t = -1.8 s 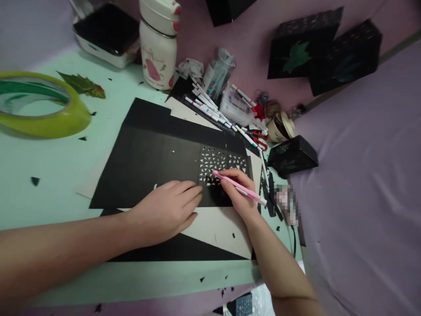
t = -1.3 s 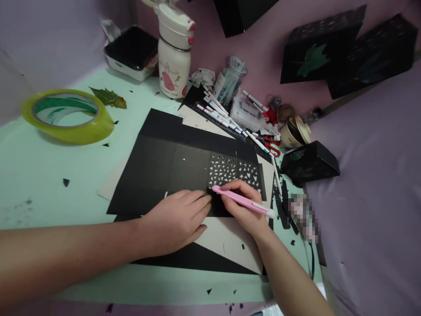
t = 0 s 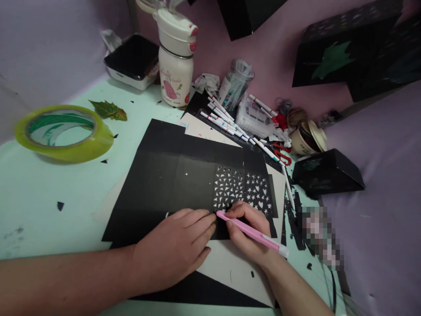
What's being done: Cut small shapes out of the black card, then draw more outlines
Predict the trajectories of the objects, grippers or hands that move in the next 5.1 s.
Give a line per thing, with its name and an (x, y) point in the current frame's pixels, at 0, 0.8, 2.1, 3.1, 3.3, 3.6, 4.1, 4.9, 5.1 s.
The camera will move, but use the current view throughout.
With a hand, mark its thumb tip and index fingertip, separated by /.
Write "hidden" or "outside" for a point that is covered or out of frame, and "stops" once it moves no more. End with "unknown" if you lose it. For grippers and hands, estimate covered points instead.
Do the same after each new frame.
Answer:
pink pen-style craft knife: (253, 233) (256, 229) (254, 229) (253, 228) (253, 229) (257, 228) (265, 223) (253, 235) (253, 235)
right hand: (229, 221)/(230, 223) (232, 219)/(234, 223) (231, 218)/(232, 223) (231, 219)/(231, 223) (230, 219)/(230, 223) (234, 217)/(236, 223) (237, 211)/(234, 210) (232, 215)/(230, 222) (232, 216)/(230, 223)

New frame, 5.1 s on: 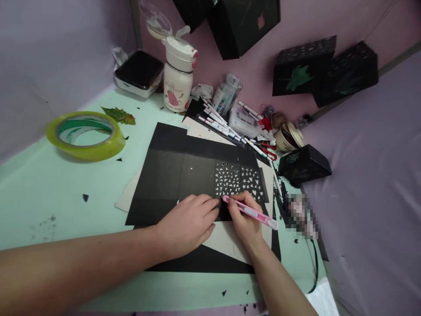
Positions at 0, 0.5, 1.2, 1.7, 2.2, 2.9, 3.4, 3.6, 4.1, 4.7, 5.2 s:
pink pen-style craft knife: (250, 212) (247, 220) (246, 223) (243, 225) (246, 222) (256, 200) (252, 208) stops
right hand: (232, 199)/(231, 205) (228, 202)/(228, 208) (227, 205)/(229, 211) (226, 204)/(227, 210) (227, 203)/(229, 210) (232, 197)/(233, 196) (233, 201)/(230, 203) (232, 200)/(229, 202) (231, 201)/(229, 204) (234, 200)/(236, 206) (231, 201)/(229, 204)

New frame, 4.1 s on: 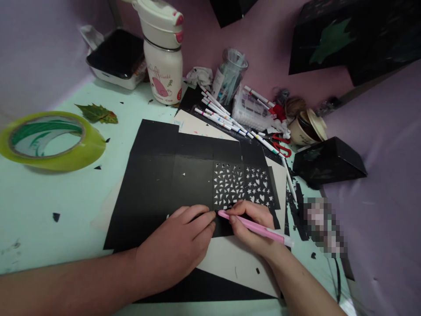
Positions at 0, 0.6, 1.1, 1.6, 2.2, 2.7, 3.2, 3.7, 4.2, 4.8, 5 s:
pink pen-style craft knife: (256, 228) (260, 225) (256, 226) (260, 226) (258, 227) (259, 225) (270, 219) (253, 228) (251, 230) (244, 249) (243, 247)
right hand: (231, 216)/(229, 220) (236, 213)/(238, 222) (232, 216)/(230, 220) (235, 214)/(236, 223) (233, 216)/(232, 221) (235, 214)/(238, 225) (237, 210)/(237, 207) (230, 212)/(227, 218) (227, 213)/(224, 218) (222, 219)/(221, 227) (222, 218)/(220, 226)

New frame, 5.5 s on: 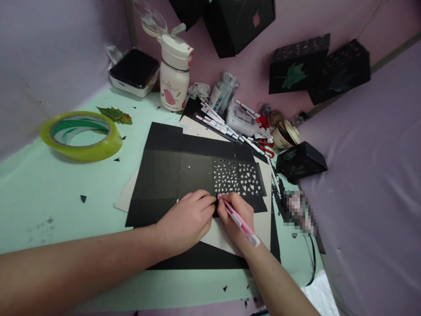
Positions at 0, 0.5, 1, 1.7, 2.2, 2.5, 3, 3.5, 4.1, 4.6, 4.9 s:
pink pen-style craft knife: (239, 220) (238, 226) (236, 226) (239, 224) (240, 222) (248, 215) (247, 214) (246, 215) (237, 210) (259, 205) (283, 208)
right hand: (221, 201)/(220, 204) (222, 203)/(221, 210) (221, 203)/(220, 210) (221, 202)/(221, 210) (222, 202)/(222, 209) (230, 198)/(230, 208) (227, 198)/(228, 207) (226, 198)/(225, 202) (220, 196)/(221, 186) (247, 185)/(252, 179) (279, 188)/(285, 182)

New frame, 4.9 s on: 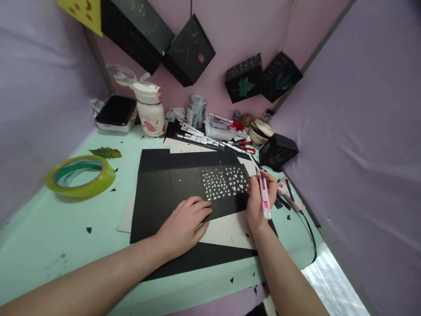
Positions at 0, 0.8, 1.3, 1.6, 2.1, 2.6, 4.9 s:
pink pen-style craft knife: (264, 194) (258, 181) (256, 184) (246, 189) (236, 192) (233, 193) (218, 198)
black card with cut-out shapes: (187, 188) (187, 188) (187, 188) (187, 188) (192, 187) (195, 192) (206, 197)
left hand: (208, 222)/(214, 214) (210, 226)/(216, 216) (210, 227)/(216, 216) (209, 224)/(214, 213) (173, 176)/(161, 159) (182, 188)/(175, 170) unknown
right hand: (256, 179)/(261, 172) (251, 172)/(253, 165) (249, 175)/(252, 166) (238, 181)/(239, 170) (228, 187)/(228, 175) (223, 186)/(219, 175) (211, 194)/(202, 181)

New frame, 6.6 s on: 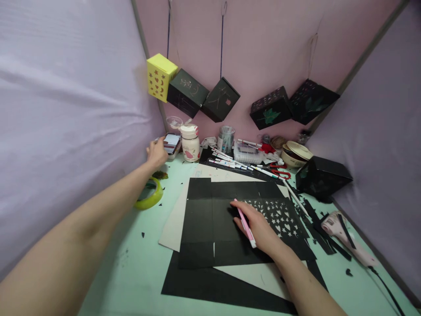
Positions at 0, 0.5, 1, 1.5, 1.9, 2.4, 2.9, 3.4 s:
pink pen-style craft knife: (245, 225) (245, 227) (246, 227) (246, 227) (246, 227) (245, 226) (246, 226) (291, 210)
left hand: (170, 147)/(166, 141) (172, 141)/(169, 136) (175, 138)/(172, 134) unknown
right hand: (238, 218)/(231, 205) (238, 218)/(231, 205) (238, 218)/(231, 205) (238, 218)/(231, 205) (238, 219)/(231, 205) (238, 218)/(230, 205) (238, 218)/(231, 205) (275, 192)/(270, 187)

